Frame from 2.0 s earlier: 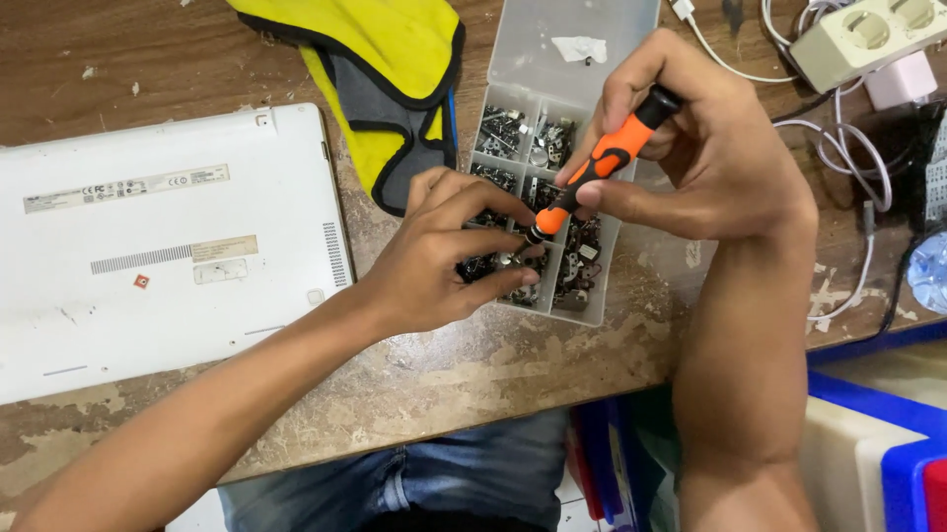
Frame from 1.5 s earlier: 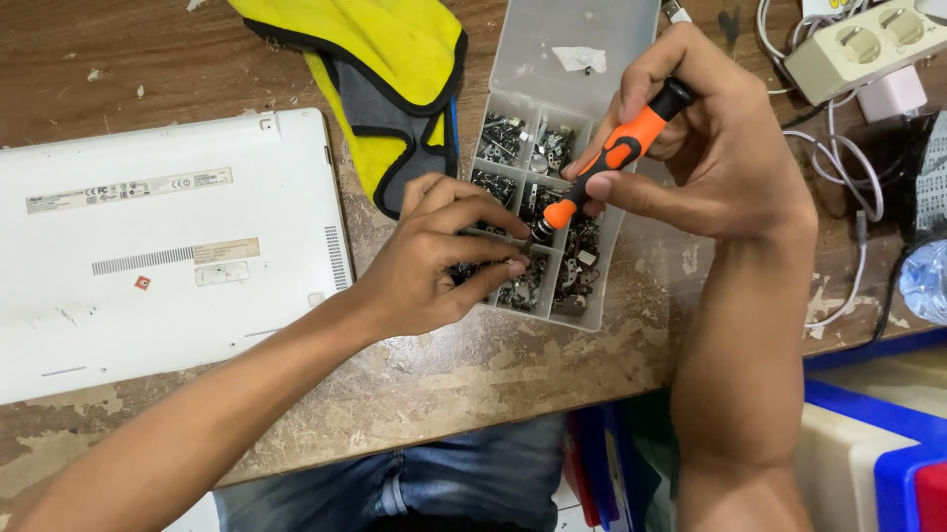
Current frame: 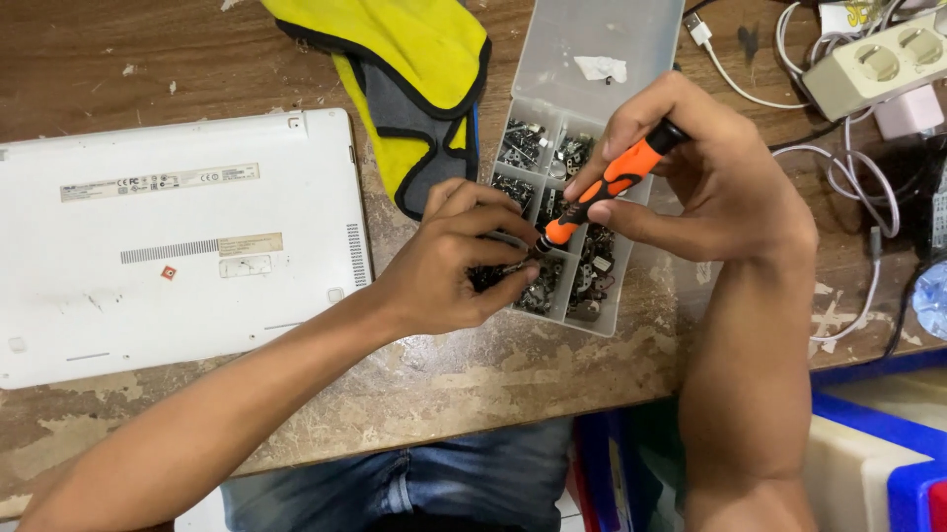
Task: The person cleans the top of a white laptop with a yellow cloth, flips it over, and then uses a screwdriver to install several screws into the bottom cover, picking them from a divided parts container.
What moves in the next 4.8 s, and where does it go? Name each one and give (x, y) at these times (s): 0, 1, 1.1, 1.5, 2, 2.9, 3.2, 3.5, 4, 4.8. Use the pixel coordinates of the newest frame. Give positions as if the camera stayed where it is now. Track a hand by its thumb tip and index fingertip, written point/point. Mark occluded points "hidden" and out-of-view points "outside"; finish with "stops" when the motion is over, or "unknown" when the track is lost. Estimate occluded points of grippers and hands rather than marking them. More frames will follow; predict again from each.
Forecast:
orange and black screwdriver: (610, 182) (629, 167) (634, 168) (638, 141) (418, 109) (261, 154) (265, 165) (257, 174) (317, 141) (307, 152)
white laptop: (178, 244) (178, 244) (178, 244) (178, 244) (179, 279) (141, 333) (143, 332) (140, 333) (133, 329) (130, 328)
left hand: (541, 275)/(535, 269) (541, 275)/(542, 261) (542, 277)/(538, 265) (464, 222)/(453, 186) (290, 198)/(264, 144) (280, 244)/(299, 202) (277, 244)/(294, 206) (264, 242)/(282, 207) (272, 231)/(294, 198) (276, 227)/(297, 204)
right hand: (591, 212)/(613, 154) (604, 200)/(635, 138) (608, 196)/(638, 133) (605, 170)/(660, 83) (403, 118)/(457, 23) (286, 182)/(259, 115) (285, 190)/(256, 123) (277, 200)/(248, 134) (333, 172)/(335, 89) (306, 176)/(304, 102)

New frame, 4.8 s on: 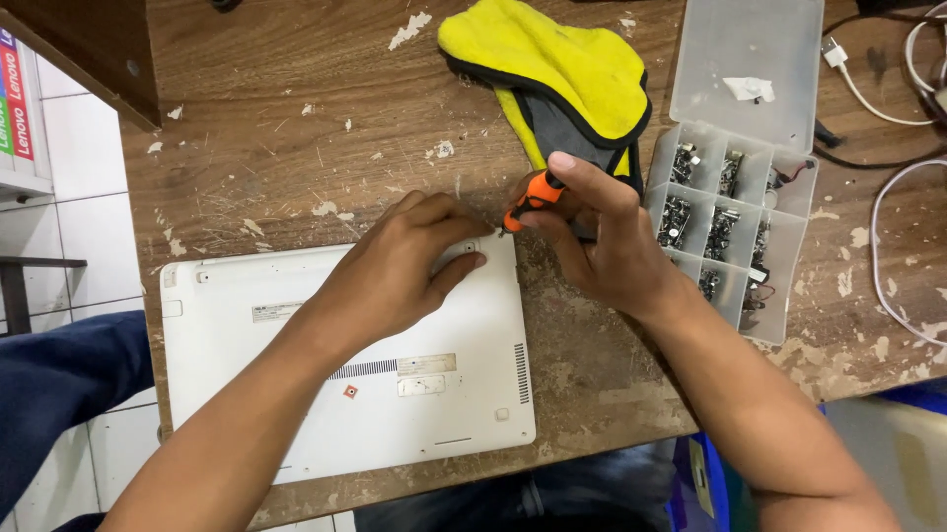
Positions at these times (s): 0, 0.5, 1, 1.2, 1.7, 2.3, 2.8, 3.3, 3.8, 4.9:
orange and black screwdriver: (539, 194) (542, 192) (588, 186) (593, 206) (575, 205) (633, 172) (611, 196) (598, 233) (597, 244) (520, 352)
white laptop: (348, 359) (349, 360) (350, 364) (352, 353) (334, 274) (406, 242) (402, 248) stops
left hand: (475, 259)/(491, 237) (479, 259)/(495, 237) (481, 259)/(490, 233) (474, 245)/(483, 218) (419, 144)/(418, 132) (519, 180)/(522, 168) (539, 303)/(519, 278) (524, 289)/(511, 284) (528, 297)/(509, 289) (479, 315)/(478, 262)
right hand: (523, 214)/(554, 151) (532, 214)/(568, 154) (576, 204)/(649, 148) (579, 227)/(660, 163) (561, 220)/(631, 150) (626, 177)/(705, 109) (601, 206)/(681, 137) (584, 239)/(665, 187) (565, 254)/(660, 208) (537, 323)/(527, 390)

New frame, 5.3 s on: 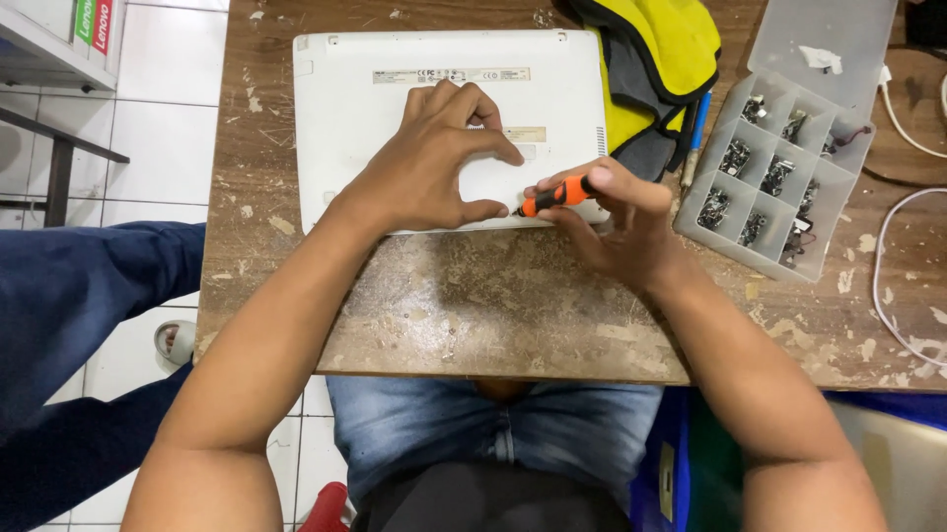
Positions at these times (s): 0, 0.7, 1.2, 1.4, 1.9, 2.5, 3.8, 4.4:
orange and black screwdriver: (562, 194) (618, 138) (632, 132) (637, 132) (686, 128) (846, 116) (833, 150) (851, 91)
clear divided parts container: (792, 136) (792, 136) (792, 136) (792, 136) (792, 136) (792, 136) (792, 136) (777, 152)
left hand: (507, 219)/(519, 168) (532, 222)/(526, 201) (550, 196)/(537, 192) (550, 196)/(538, 193) (564, 222)/(565, 182) (708, 239)/(703, 224) (698, 215)/(687, 211) (701, 218)/(701, 197)
right hand: (547, 218)/(601, 182) (594, 161)/(682, 94) (603, 153)/(696, 91) (605, 149)/(703, 90) (653, 146)/(754, 66) (801, 132)/(895, 55) (794, 164)/(849, 99) (826, 93)/(872, 69)

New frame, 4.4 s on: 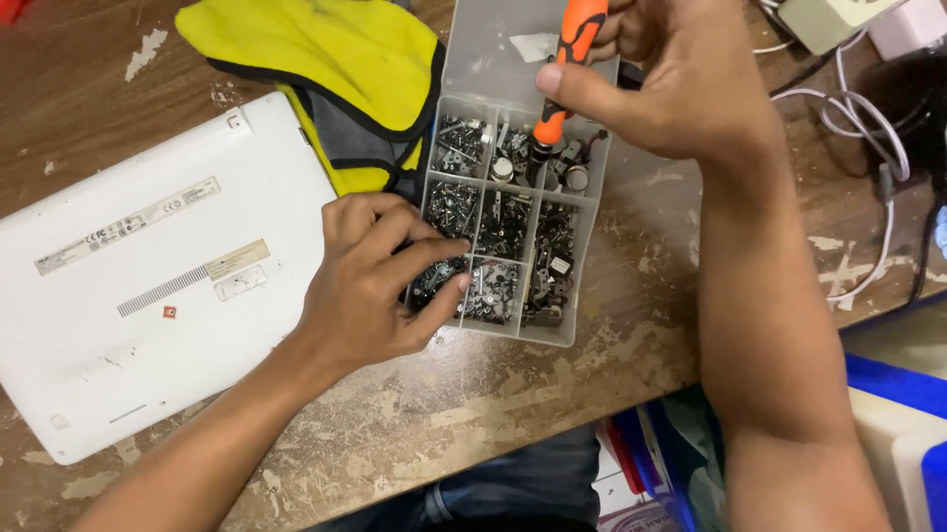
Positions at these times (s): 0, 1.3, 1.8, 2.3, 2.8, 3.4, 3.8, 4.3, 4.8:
orange and black screwdriver: (570, 59) (588, 226) (599, 217) (572, 168) (550, 158) (527, 169) (546, 161) (533, 173) (545, 182)
clear divided parts container: (515, 170) (499, 222) (497, 221) (506, 215) stops
left hand: (469, 274)/(464, 246) (421, 257)/(443, 247) (428, 259)/(441, 252) (477, 329)/(479, 269) (478, 315)/(467, 285) (459, 301)/(453, 290) (462, 285)/(457, 273) (461, 288)/(459, 276) (456, 279)/(458, 269)
right hand: (546, 69)/(576, 27) (560, 261)/(586, 241) (572, 252)/(590, 224) (558, 198)/(594, 117) (539, 179)/(576, 105) (518, 198)/(541, 128) (531, 185)/(569, 112) (524, 199)/(554, 133) (539, 214)/(571, 156)

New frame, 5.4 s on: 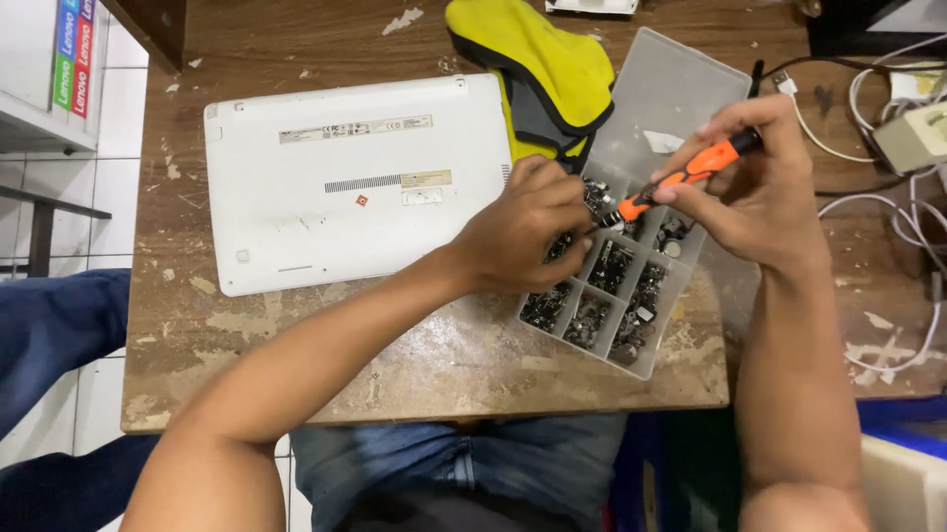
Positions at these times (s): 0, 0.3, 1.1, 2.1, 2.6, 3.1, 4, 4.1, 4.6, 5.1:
orange and black screwdriver: (684, 176) (615, 130) (383, 133) (376, 135) (373, 149) (374, 166) (321, 167) (329, 164) stops
left hand: (588, 245)/(577, 239) (472, 216)/(491, 178) (328, 192)/(348, 196) (354, 203)/(357, 200) (346, 204)/(360, 197) (340, 198)/(354, 197) (285, 174)/(277, 116) (269, 163)/(267, 107) (235, 142)/(266, 117) (230, 142)/(275, 127)
right hand: (655, 189)/(706, 139) (588, 131)/(652, 48) (371, 130)/(388, 73) (362, 140)/(376, 87) (358, 159)/(367, 108) (371, 193)/(375, 129) (332, 194)/(301, 135) (344, 189)/(313, 131) (336, 206)/(310, 134) (337, 195)/(310, 129)

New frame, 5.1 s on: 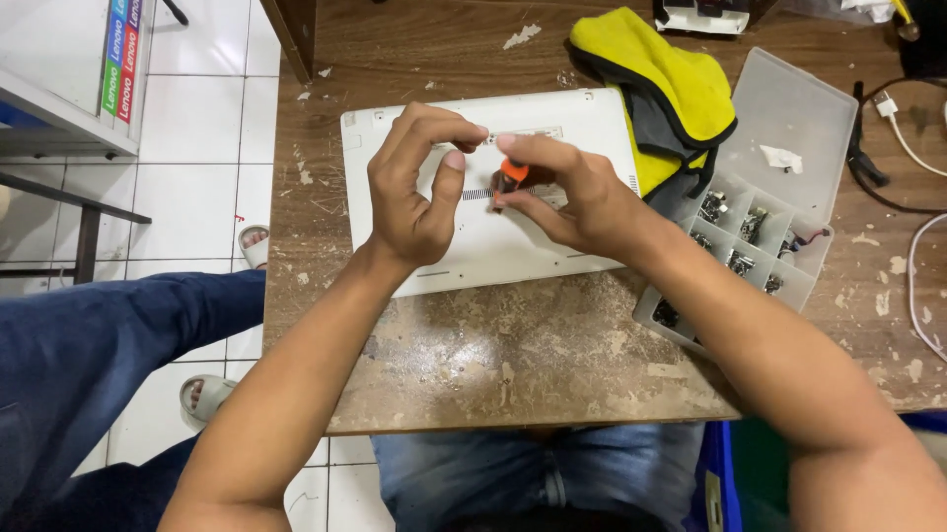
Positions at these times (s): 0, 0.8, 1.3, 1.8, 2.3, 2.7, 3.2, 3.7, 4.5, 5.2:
orange and black screwdriver: (509, 176) (523, 169) (510, 170) (522, 163) (510, 164) (508, 175) (525, 160) (544, 137) (520, 174) (504, 183)
left hand: (450, 152)/(483, 138) (443, 146)/(476, 140) (441, 145)/(475, 141) (439, 142)/(474, 139) (437, 140)/(471, 140) (441, 142)/(475, 143) (447, 146)/(479, 147) (440, 134)/(466, 139) (445, 138)/(476, 140) (449, 143)/(479, 146)
right hand: (498, 203)/(501, 140) (497, 200)/(518, 123) (499, 199)/(495, 125) (502, 196)/(515, 121) (492, 201)/(496, 123) (501, 200)/(493, 137) (508, 193)/(531, 118) (529, 163)/(567, 88) (505, 198)/(518, 140) (491, 207)/(492, 152)

